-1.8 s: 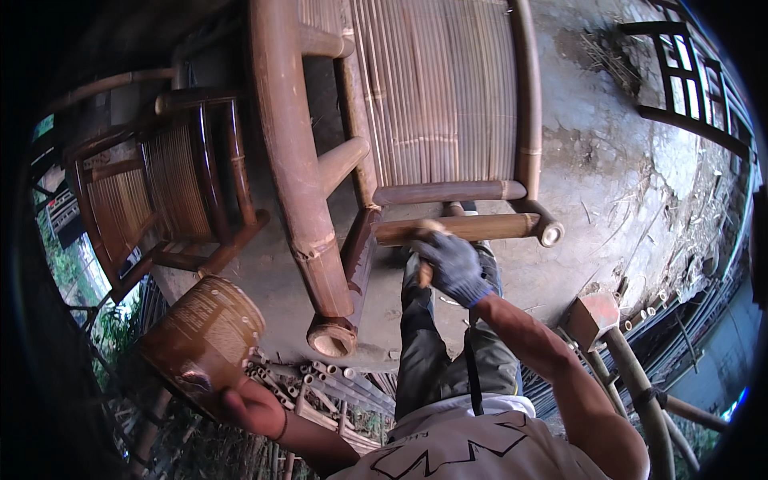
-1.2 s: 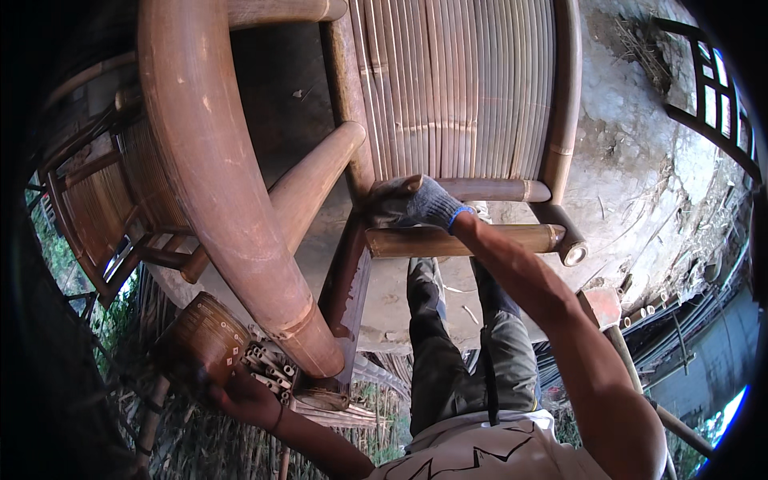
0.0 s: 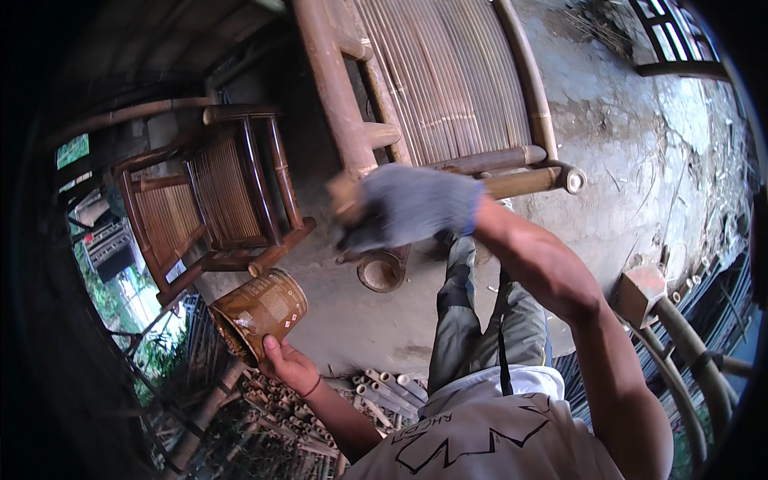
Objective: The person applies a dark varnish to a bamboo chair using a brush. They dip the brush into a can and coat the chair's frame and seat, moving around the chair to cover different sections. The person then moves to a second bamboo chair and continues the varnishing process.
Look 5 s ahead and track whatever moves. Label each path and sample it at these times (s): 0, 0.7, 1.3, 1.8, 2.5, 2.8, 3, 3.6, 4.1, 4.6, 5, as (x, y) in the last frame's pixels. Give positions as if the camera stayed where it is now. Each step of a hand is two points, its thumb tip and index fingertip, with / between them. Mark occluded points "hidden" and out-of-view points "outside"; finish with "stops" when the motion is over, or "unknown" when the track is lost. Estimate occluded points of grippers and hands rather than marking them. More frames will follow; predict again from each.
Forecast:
brown varnish can: (258, 316) (273, 334) (299, 366) (329, 329) (360, 286) (361, 281) (362, 277) (361, 278) (362, 282) stops
wooden-handled paintbrush: (350, 210) (448, 236) (458, 318) (479, 256) (420, 269) (423, 249) (427, 216) (433, 208) (437, 180) (443, 210) (434, 193)
left hand: (266, 337)/(251, 321) (274, 366)/(255, 346) (306, 393)/(289, 376) (334, 348)/(317, 341) (367, 295)/(347, 286) (369, 291)/(349, 279) (369, 287)/(350, 276) (364, 291)/(349, 279) (366, 302)/(346, 289) stops
right hand: (358, 243)/(358, 226) (455, 225)/(447, 222) (462, 339)/(449, 329) (478, 265)/(479, 247) (422, 268)/(407, 272) (429, 251)/(420, 258) (424, 220)/(419, 213) (435, 219)/(424, 217) (437, 178)/(436, 172) (438, 208)/(441, 200) (438, 190)/(433, 183)

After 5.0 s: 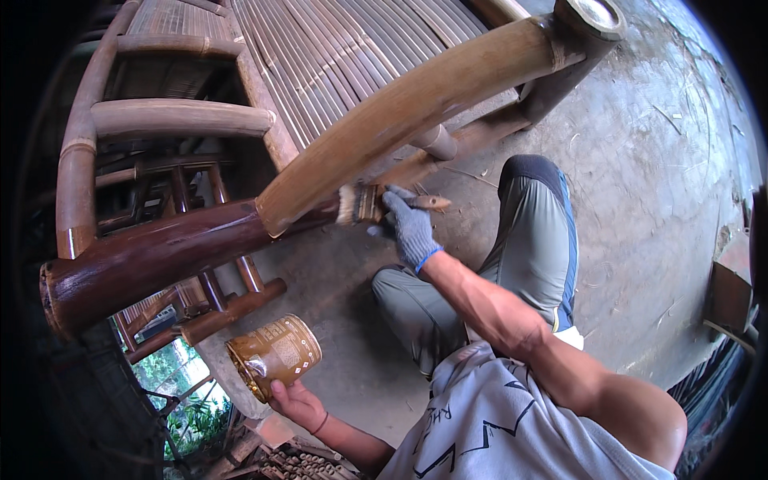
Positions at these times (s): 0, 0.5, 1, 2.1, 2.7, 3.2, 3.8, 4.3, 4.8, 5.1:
brown varnish can: (274, 355) (276, 352) (278, 348) (289, 352) (298, 348) (313, 338) (321, 333) (314, 336) (327, 331) (327, 332)
wooden-handled paintbrush: (384, 204) (410, 233) (421, 193) (349, 201) (355, 185) (363, 179) (353, 198) (464, 91) (468, 129) (463, 115)
left hand: (274, 384)/(253, 364) (275, 378)/(256, 360) (274, 373)/(257, 357) (290, 372)/(277, 358) (306, 370)/(282, 347) (322, 358)/(301, 332) (331, 357)/(307, 327) (316, 367)/(289, 332) (327, 366)/(297, 327) (328, 366)/(299, 328)
right hand: (385, 196)/(382, 189) (407, 224)/(409, 215) (411, 185)/(410, 178) (331, 206)/(333, 184) (349, 191)/(333, 179) (363, 175)/(344, 162) (356, 197)/(353, 178) (453, 101)/(449, 85) (463, 112)/(463, 96) (457, 101)/(458, 87)

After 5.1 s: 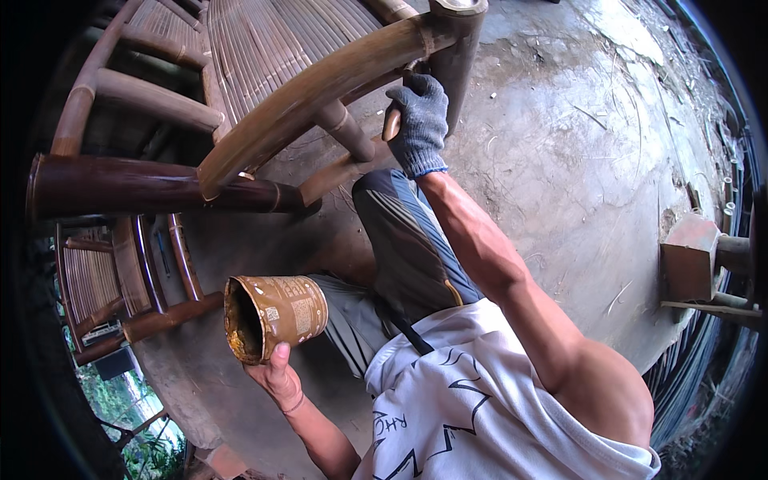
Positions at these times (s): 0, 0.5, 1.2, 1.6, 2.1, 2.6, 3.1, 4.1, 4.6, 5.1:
brown varnish can: (276, 314) (277, 314) (312, 320) (338, 321) (342, 315) (315, 291) (261, 300) (263, 310) (265, 314) (265, 318)
wooden-handled paintbrush: (397, 110) (391, 96) (298, 269) (316, 314) (325, 308) (393, 181) (384, 181) (392, 145) (325, 181) (428, 156)
left hand: (280, 347)/(248, 314) (285, 344)/(254, 312) (344, 339)/(282, 300) (369, 346)/(303, 303) (371, 346)/(311, 295) (342, 324)/(292, 276) (278, 333)/(243, 300) (257, 350)/(218, 324) (260, 350)/(223, 323) (260, 353)/(224, 330)
right hand: (393, 99)/(394, 87) (386, 95)/(381, 85) (354, 251)/(305, 236) (324, 324)/(303, 314) (331, 317)/(312, 309) (432, 161)/(405, 153) (386, 188)/(370, 186) (375, 139)/(378, 128) (325, 189)/(318, 173) (419, 150)/(414, 138)

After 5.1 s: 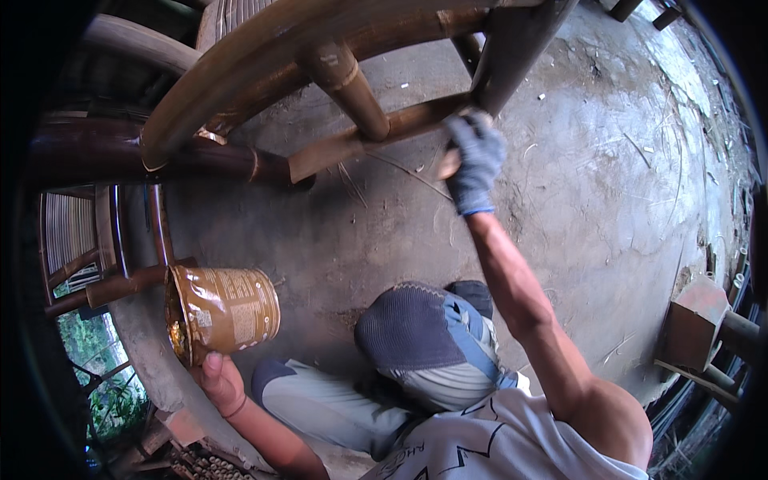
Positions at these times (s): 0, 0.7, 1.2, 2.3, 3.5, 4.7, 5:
brown varnish can: (223, 312) (223, 322) (225, 342) (213, 341) (242, 300) (249, 298) (249, 294)
wooden-handled paintbrush: (458, 146) (453, 148) (319, 154) (391, 166) (504, 134) (500, 146) (437, 160)
left hand: (210, 356)/(176, 318) (210, 367)/(185, 331) (213, 385)/(197, 353) (204, 387)/(179, 353) (236, 350)/(203, 301) (236, 353)/(195, 307) (233, 345)/(194, 301)
right hand: (449, 136)/(446, 121) (438, 148)/(440, 143) (312, 150)/(314, 141) (396, 154)/(388, 153) (501, 143)/(491, 133) (494, 158)/(491, 153) (440, 157)/(437, 148)

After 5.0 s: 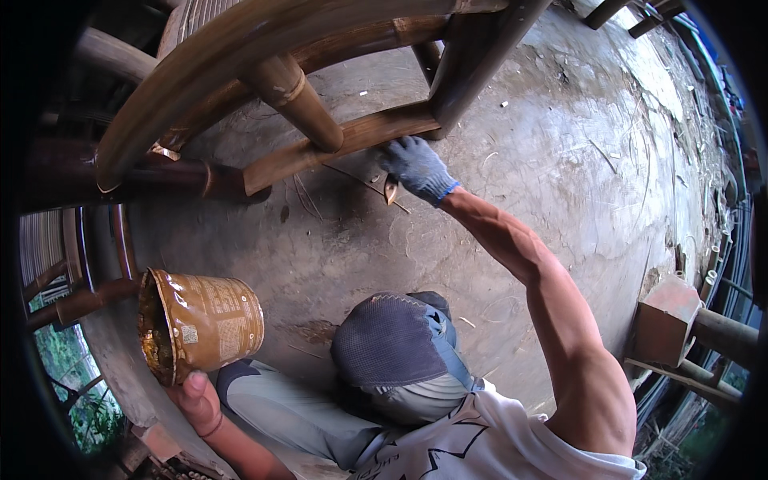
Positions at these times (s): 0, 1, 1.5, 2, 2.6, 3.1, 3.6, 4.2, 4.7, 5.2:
brown varnish can: (200, 324) (283, 368) (275, 368) (246, 346) (161, 339) (159, 359) (162, 363) (159, 360) (165, 349) (159, 371)
wooden-handled paintbrush: (389, 174) (224, 479) (275, 392) (219, 330) (349, 63) (153, 222) (197, 159) (483, 68) (369, 45) outside
left hand: (190, 377)/(151, 331) (314, 413)/(240, 329) (314, 412)/(244, 328) (284, 391)/(216, 309) (177, 377)/(150, 323) (172, 398)/(143, 347) (170, 401)/(140, 354) (163, 400)/(130, 344) (168, 393)/(136, 334) (172, 415)/(142, 355)
right hand: (392, 171)/(389, 162) outside (283, 384)/(245, 372) (209, 314)/(201, 259) (356, 88)/(368, 40) (169, 261)/(153, 254) (214, 143)/(215, 130) (520, 77)/(500, 68) (367, 46)/outside outside

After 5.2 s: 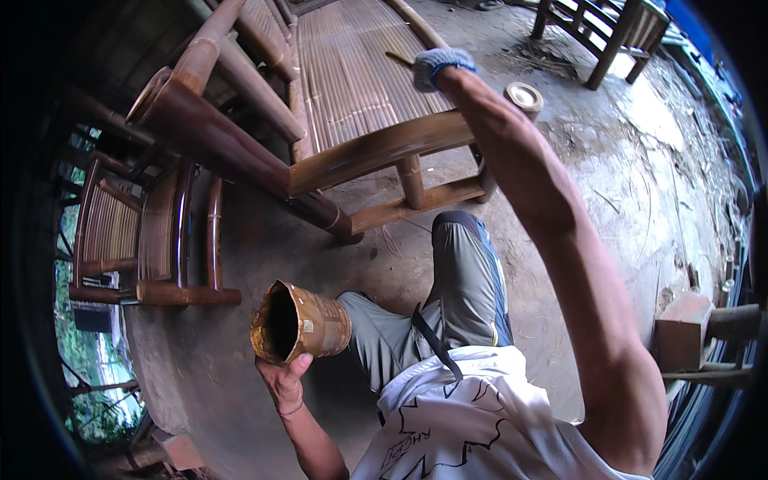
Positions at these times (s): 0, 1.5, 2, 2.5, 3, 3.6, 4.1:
brown varnish can: (300, 324) (400, 359) (404, 350) (446, 263) (481, 218) (506, 211) (590, 204)
wooden-handled paintbrush: (408, 64) (412, 358) (419, 365) (533, 211) (522, 168) (572, 122) (623, 167)
left hand: (305, 354)/(280, 316) (395, 394)/(395, 321) (403, 384)/(399, 315) (457, 301)/(419, 242) (511, 251)/(435, 217) (547, 244)/(475, 214) (602, 237)/(568, 182)
right hand: (422, 72)/(426, 70) (415, 366)/(400, 349) (415, 374)/(408, 361) (556, 200)/(539, 190) (529, 159)/(521, 157) (580, 120)/(569, 112) (629, 176)/(625, 168)

